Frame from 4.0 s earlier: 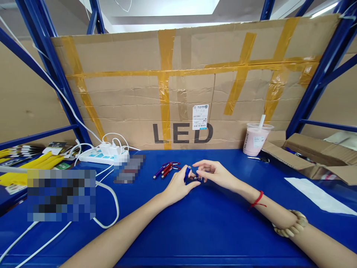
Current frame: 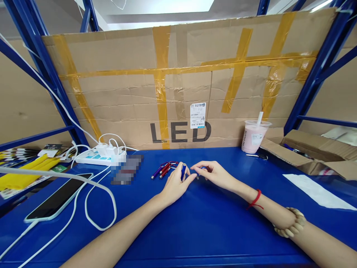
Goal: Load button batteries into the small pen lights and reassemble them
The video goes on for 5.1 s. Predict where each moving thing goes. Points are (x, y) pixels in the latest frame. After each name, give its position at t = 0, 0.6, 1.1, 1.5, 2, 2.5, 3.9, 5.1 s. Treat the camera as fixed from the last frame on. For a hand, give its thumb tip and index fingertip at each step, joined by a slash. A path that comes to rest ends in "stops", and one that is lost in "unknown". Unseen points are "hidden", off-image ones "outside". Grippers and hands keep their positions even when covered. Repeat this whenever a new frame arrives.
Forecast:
right hand: (194, 169)/(190, 170) (195, 167)/(189, 168) (196, 165)/(190, 163) (194, 168)/(190, 168) (193, 173)/(189, 176) (191, 184)/(183, 171) (197, 166)/(191, 166) (195, 176)/(190, 172)

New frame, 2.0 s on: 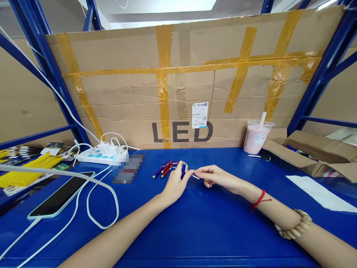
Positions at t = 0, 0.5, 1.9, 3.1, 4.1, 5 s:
blue pen light body: (183, 170) (184, 170) (182, 170) (184, 171) (183, 170) (192, 170)
pen light end cap with blue carabiner: (196, 176) (192, 179) (197, 169) (199, 174) (199, 173) (206, 170)
left hand: (193, 169)/(186, 173) (193, 169)/(188, 174) (194, 173)/(188, 169) (195, 171)/(188, 174) (196, 170)/(188, 173) (195, 170)/(194, 177)
right hand: (195, 173)/(190, 176) (193, 184)/(185, 171) (199, 166)/(193, 166) (196, 176)/(192, 172) (197, 175)/(189, 170) (200, 165)/(198, 166)

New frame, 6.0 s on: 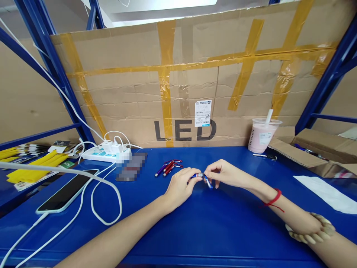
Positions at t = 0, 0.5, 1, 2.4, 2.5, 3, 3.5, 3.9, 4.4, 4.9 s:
blue pen light body: (195, 176) (196, 175) (189, 170) (194, 178) (193, 179) (194, 175) (188, 172) (190, 175) (193, 176) (197, 182)
pen light end cap with blue carabiner: (207, 181) (207, 174) (199, 171) (202, 180) (202, 182) (200, 178) (195, 170) (198, 169) (201, 176) (204, 181)
left hand: (200, 176)/(203, 177) (198, 175)/(204, 170) (194, 168)/(198, 166) (200, 178)/(199, 181) (199, 179)/(198, 181) (196, 176)/(201, 175) (194, 171)/(198, 169) (196, 173)/(201, 175) (203, 175)/(202, 183) (201, 180)/(202, 185)
right hand: (202, 175)/(206, 182) (199, 176)/(206, 181) (201, 163)/(200, 166) (199, 178)/(203, 178) (199, 179)/(203, 179) (197, 174)/(200, 180) (196, 170)/(200, 173) (199, 165)/(197, 157) (201, 178)/(200, 176) (203, 183)/(206, 180)

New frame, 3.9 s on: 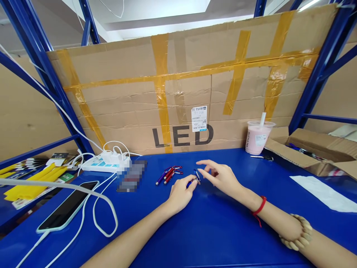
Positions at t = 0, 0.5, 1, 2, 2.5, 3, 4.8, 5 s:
blue pen light body: (191, 182) (194, 184) (198, 189) (192, 181) (191, 180) (185, 175) stops
pen light end cap with blue carabiner: (197, 176) (201, 183) (205, 189) (199, 181) (197, 178) (204, 171) (195, 176) (197, 176)
left hand: (196, 180)/(201, 181) (202, 183)/(203, 190) (202, 188)/(203, 192) (197, 182)/(198, 185) (197, 179)/(201, 178) (189, 172)/(193, 175) (195, 174)/(191, 177) (191, 171)/(190, 177)
right hand: (199, 173)/(196, 164) (201, 186)/(200, 184) (204, 191)/(206, 187) (196, 177)/(203, 185) (196, 171)/(201, 182) (202, 161)/(201, 169) (196, 176)/(195, 176) (196, 175)/(196, 176)

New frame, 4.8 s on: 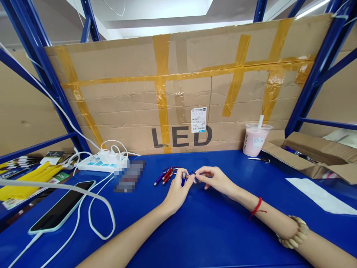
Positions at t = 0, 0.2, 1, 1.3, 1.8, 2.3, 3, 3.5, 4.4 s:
pen light end cap with blue carabiner: (194, 176) (195, 177) (199, 185) (193, 180) (194, 183) (198, 181) (192, 175) (198, 178) (199, 178)
right hand: (195, 176)/(194, 177) (195, 176)/(195, 177) (195, 177)/(193, 178) (192, 183)/(188, 174) (193, 184)/(188, 180) (194, 181)/(195, 184) (196, 177)/(193, 179) (200, 174)/(197, 177) (200, 171)/(199, 173)

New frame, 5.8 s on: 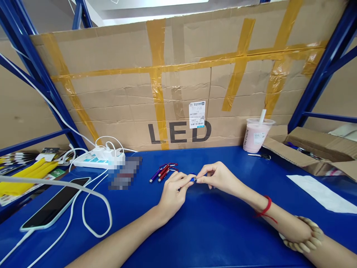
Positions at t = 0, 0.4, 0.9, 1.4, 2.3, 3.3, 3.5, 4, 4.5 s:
blue pen light body: (191, 180) (186, 177) (185, 178) (188, 183) (191, 183) (190, 184) (190, 187) (192, 184) (182, 177)
left hand: (191, 180)/(199, 178) (191, 176)/(196, 172) (191, 175)/(195, 176) (195, 182)/(192, 186) (196, 184)/(202, 182) (196, 183)/(194, 187) (197, 186)/(193, 190) (194, 186)/(195, 189) (189, 176)/(187, 177)
right hand: (194, 181)/(196, 180) (191, 175)/(194, 177) (198, 176)/(195, 175) (195, 181)/(196, 181) (196, 182)/(199, 186) (196, 182)/(197, 181) (195, 185)/(196, 183) (189, 192)/(200, 195) (192, 173)/(191, 166)

